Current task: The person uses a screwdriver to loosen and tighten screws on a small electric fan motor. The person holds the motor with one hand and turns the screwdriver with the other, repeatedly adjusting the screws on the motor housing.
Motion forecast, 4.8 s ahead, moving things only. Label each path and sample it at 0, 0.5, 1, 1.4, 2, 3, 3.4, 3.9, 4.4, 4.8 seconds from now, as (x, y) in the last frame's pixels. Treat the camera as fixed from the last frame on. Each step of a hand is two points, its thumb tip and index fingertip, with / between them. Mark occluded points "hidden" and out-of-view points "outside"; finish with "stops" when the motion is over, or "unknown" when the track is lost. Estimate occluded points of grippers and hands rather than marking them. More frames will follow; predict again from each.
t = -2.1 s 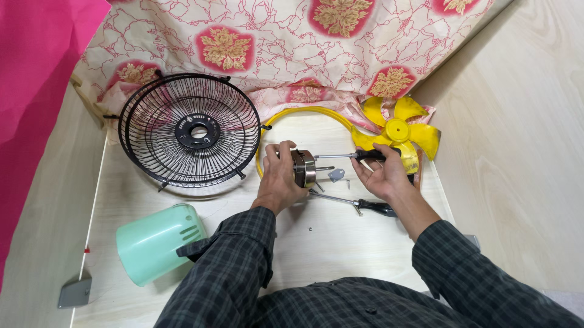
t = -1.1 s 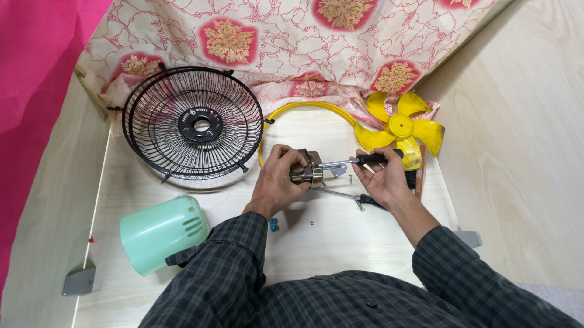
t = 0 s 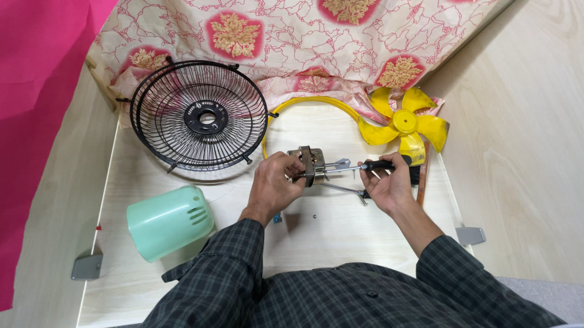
right hand: (385, 155)/(380, 159) (382, 156)/(379, 161) (383, 156)/(380, 161) (387, 154)/(382, 158) (387, 154)/(383, 159) (375, 163)/(386, 152) (377, 158)/(382, 159) (381, 161)/(373, 153) stops

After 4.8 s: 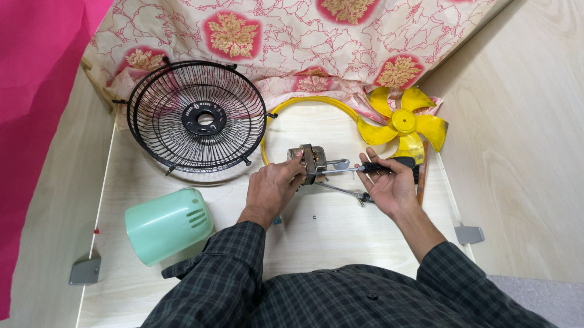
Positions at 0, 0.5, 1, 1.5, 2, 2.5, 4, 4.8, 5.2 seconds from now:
black-handled screwdriver: (366, 168) (367, 165) (366, 167) (364, 173) (366, 166) (368, 166) (349, 171) stops
right hand: (382, 161)/(376, 154) (383, 156)/(385, 157) (383, 159)/(374, 150) (377, 166)/(370, 161) (374, 161)/(376, 160) (381, 160)/(385, 153) (314, 172)/(332, 167) (313, 170)/(329, 167) (313, 170)/(326, 163)

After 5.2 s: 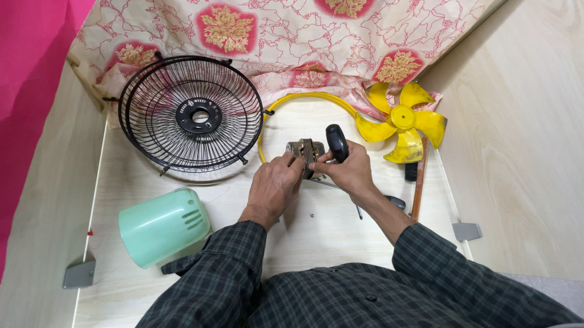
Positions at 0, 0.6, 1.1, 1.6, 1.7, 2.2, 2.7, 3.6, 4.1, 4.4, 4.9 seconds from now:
black-handled screwdriver: (345, 167) (343, 166) (342, 167) (342, 167) (342, 167) (342, 167) (342, 167) (341, 167) (344, 166) (366, 163) (376, 160)
right hand: (312, 168)/(325, 161) (310, 169)/(322, 161) (309, 171)/(322, 161) (309, 170)/(322, 161) (310, 171)/(323, 161) (309, 171)/(322, 161) (308, 171)/(322, 161) (309, 171)/(322, 161) (309, 168)/(323, 160) (354, 129)/(359, 141) (399, 136)/(388, 150)

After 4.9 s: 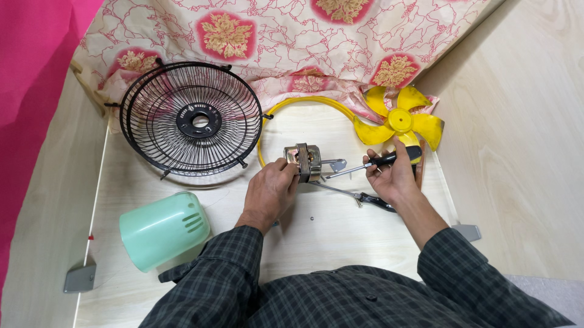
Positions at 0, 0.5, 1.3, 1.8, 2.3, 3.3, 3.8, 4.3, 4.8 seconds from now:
black-handled screwdriver: (373, 162) (368, 165) (373, 162) (368, 164) (362, 165) (360, 168) (362, 168) (359, 169) (360, 162)
right hand: (396, 138)/(385, 152) (382, 144)/(379, 156) (393, 145)/(387, 156) (390, 141)/(386, 156) (383, 145)/(378, 158) (379, 151)/(372, 162) (375, 150)/(372, 163) (364, 153)/(371, 157) (368, 148)/(368, 150)

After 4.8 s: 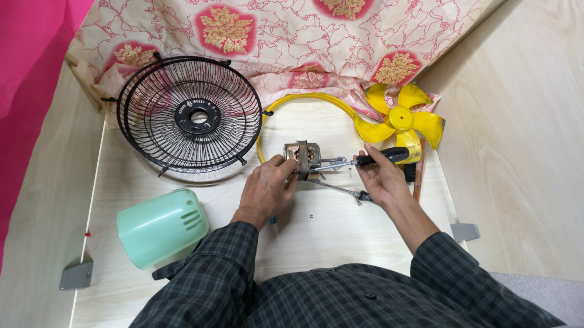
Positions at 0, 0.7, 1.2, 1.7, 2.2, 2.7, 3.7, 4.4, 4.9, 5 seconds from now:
black-handled screwdriver: (360, 160) (360, 165) (361, 156) (359, 153) (376, 156) (346, 172) stops
right hand: (369, 147)/(369, 149) (367, 144)/(370, 144) (382, 135)/(373, 145) (381, 145)/(378, 142) (391, 125)/(390, 126) (314, 167)/(327, 168) (310, 171)/(327, 166) stops

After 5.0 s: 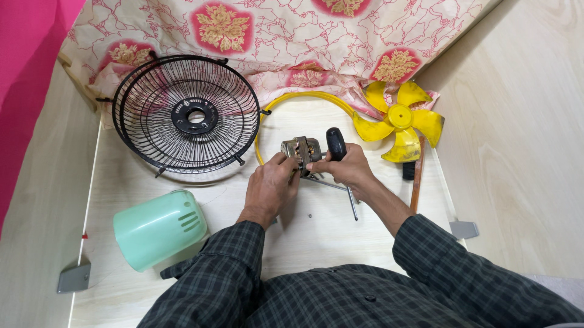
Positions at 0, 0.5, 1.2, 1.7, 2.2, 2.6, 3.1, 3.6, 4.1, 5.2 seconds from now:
black-handled screwdriver: (344, 169) (344, 170) (356, 165) (367, 155) (363, 156) stops
right hand: (310, 168)/(326, 163) (310, 168)/(326, 163) (331, 139)/(342, 149) (401, 128)/(380, 147) (394, 130)/(375, 148) (379, 137)/(372, 151) (384, 140)/(378, 150) (382, 141)/(375, 153) (378, 140)/(373, 151) (376, 145)/(372, 151)

